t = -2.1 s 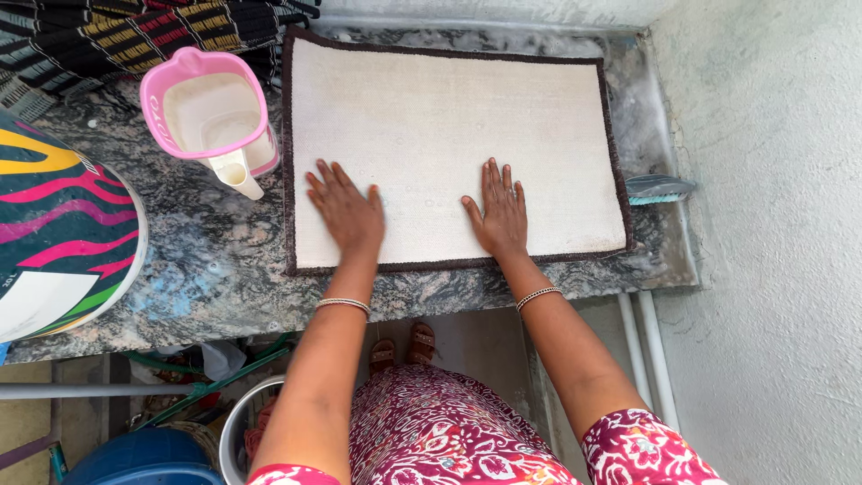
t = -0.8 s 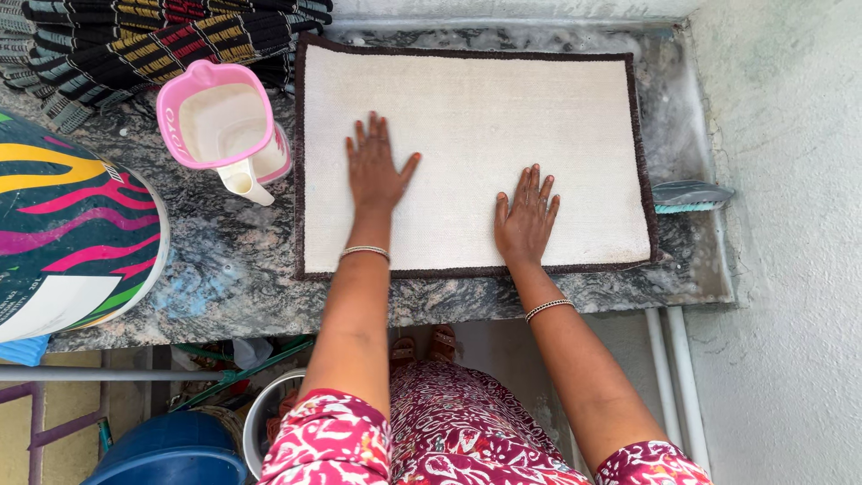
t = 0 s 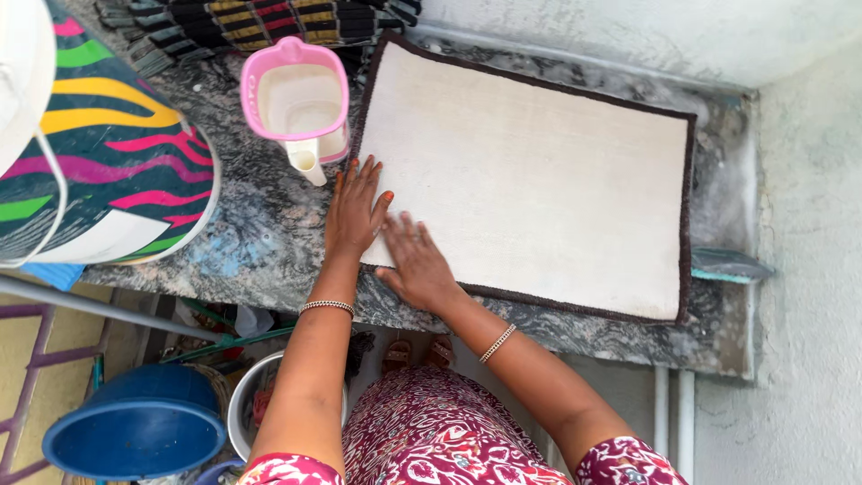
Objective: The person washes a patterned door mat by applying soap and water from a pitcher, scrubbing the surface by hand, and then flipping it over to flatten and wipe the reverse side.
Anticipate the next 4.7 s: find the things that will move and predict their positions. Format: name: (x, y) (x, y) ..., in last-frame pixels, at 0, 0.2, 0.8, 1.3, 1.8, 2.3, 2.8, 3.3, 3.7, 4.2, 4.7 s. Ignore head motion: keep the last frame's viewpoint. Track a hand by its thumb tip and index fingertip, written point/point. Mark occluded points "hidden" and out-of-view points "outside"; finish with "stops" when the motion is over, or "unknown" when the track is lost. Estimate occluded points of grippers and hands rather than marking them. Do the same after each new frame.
left hand: (393, 192)/(378, 162) (394, 192)/(374, 158) (397, 188)/(366, 144) (401, 184)/(368, 138) (403, 187)/(373, 145) (400, 185)/(371, 142) (405, 186)/(377, 146) (399, 188)/(370, 155) (399, 188)/(370, 154) (402, 192)/(375, 153) (418, 179)/(384, 146)
right hand: (381, 264)/(395, 222) (399, 220)/(394, 191) (371, 243)/(362, 209) (372, 169)/(355, 122) (371, 49)/(404, 24) (558, 84)/(593, 67) (409, 127)/(446, 93) (524, 212)/(557, 182) (507, 199)/(551, 184) (406, 239)/(426, 205) (613, 258)/(655, 253)

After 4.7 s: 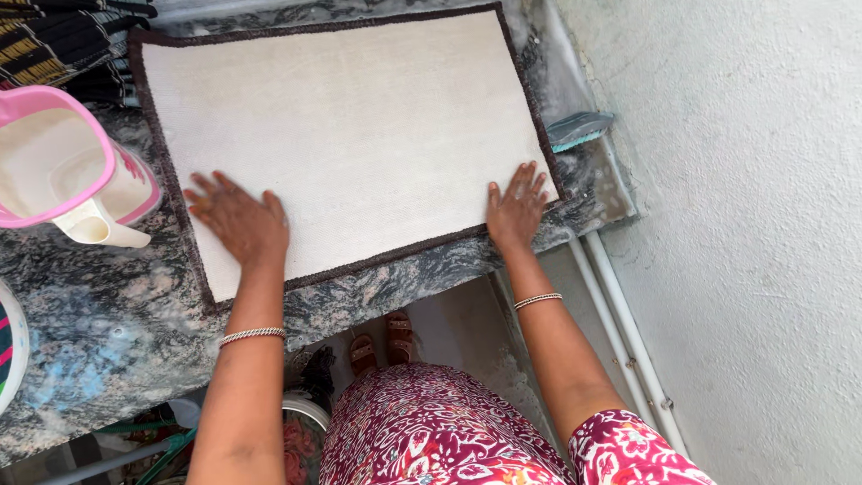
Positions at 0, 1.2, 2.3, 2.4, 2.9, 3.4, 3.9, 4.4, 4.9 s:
left hand: (266, 188)/(210, 169) (327, 159)/(288, 136) (326, 172)/(290, 142) (326, 171)/(288, 142) (323, 170)/(286, 139) (379, 184)/(339, 160) (281, 94)/(244, 67) (386, 204)/(352, 171) (299, 130)/(232, 110)
right hand: (493, 183)/(527, 162) (295, 153)/(293, 107) (296, 102)/(294, 59) (347, 62)/(352, 18) (475, 76)/(507, 56) (391, 146)/(420, 113) (394, 152)/(421, 118) stops

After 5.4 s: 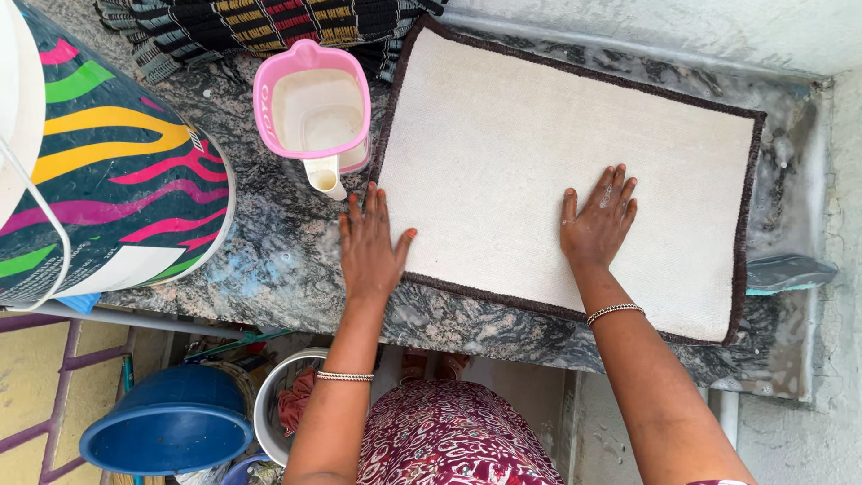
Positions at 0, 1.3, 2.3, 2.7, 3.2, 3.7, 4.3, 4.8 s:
cream door mat with dark brown border: (563, 186) (562, 192) (544, 220) stops
left hand: (417, 227)/(379, 189) (458, 188)/(413, 145) (551, 158)/(508, 113) (564, 217)/(559, 170) (560, 172)/(542, 130) (434, 207)/(404, 166) (425, 206)/(402, 164) (419, 198)/(392, 160)
right hand: (569, 193)/(613, 169) (571, 195)/(611, 169) (567, 222)/(607, 193) (563, 222)/(605, 195) (562, 216)/(596, 191) (558, 214)/(602, 194) (562, 303)/(605, 278) (554, 268)/(602, 257)

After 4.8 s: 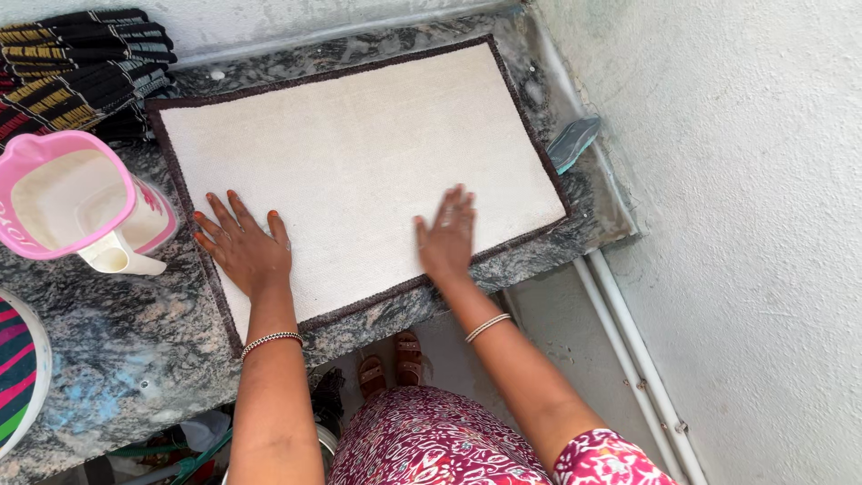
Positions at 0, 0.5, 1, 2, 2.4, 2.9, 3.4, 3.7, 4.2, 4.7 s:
left hand: (271, 214)/(227, 193) (287, 219)/(244, 190) (282, 215)/(244, 190) (285, 213)/(247, 187) (282, 215)/(242, 190) (278, 213)/(238, 186) (268, 210)/(243, 184) (268, 210)/(239, 186) (272, 210)/(230, 190) (307, 241)/(262, 216)
right hand: (417, 215)/(450, 186) (483, 172)/(510, 143) (352, 182)/(382, 147) (372, 126)/(405, 99) (282, 171)/(278, 129) (464, 79)/(493, 57) (283, 247)/(279, 202) (414, 233)/(421, 194) (484, 195)/(514, 171) (552, 208)/(576, 190)

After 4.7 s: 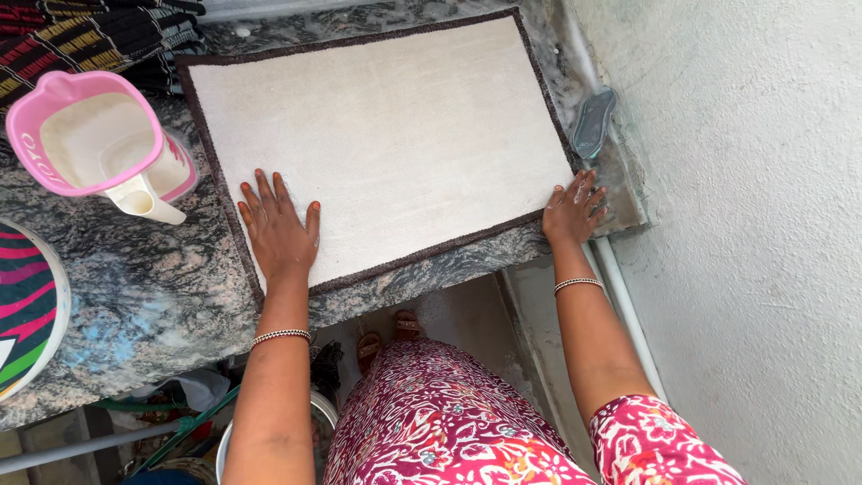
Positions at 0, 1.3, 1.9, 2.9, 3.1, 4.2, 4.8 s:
white plastic pitcher with pink rim: (98, 144) (98, 144) (98, 144) (98, 144) (98, 144) (252, 170) (619, 279)
left hand: (315, 202)/(272, 174) (296, 201)/(263, 173) (286, 190)/(260, 158) (283, 183)/(250, 151) (284, 181)/(250, 149) (315, 180)/(274, 147) (473, 232)/(451, 194)
right hand: (559, 187)/(585, 170) (320, 252)/(314, 211) (316, 256)/(305, 213) (335, 41)/(349, 10) (290, 101)/(303, 62) (310, 153)/(299, 162) (653, 304)/(646, 292)

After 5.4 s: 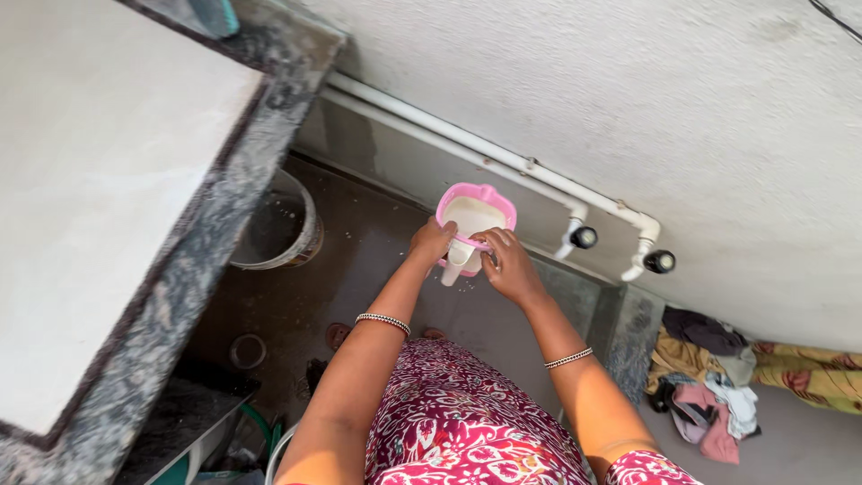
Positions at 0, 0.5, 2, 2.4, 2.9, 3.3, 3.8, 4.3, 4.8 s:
white plastic pitcher with pink rim: (473, 226) (548, 304) (586, 310) (580, 313) (585, 314) (594, 315) (593, 311) (596, 303) (594, 303)
left hand: (456, 224)/(443, 224) (547, 298)/(532, 280) (584, 308)/(567, 288) (579, 310)/(562, 290) (581, 314)/(567, 293) (589, 313)/(575, 292) (585, 311)/(573, 290) (584, 305)/(578, 282) (584, 305)/(578, 279)
right hand: (486, 258)/(477, 240) (635, 241)/(639, 262) (625, 282)/(643, 281) (618, 284)/(639, 281) (624, 285)/(643, 284) (634, 285)/(657, 291) (647, 290)/(654, 274) (647, 280)/(661, 272) (651, 266)/(643, 285)

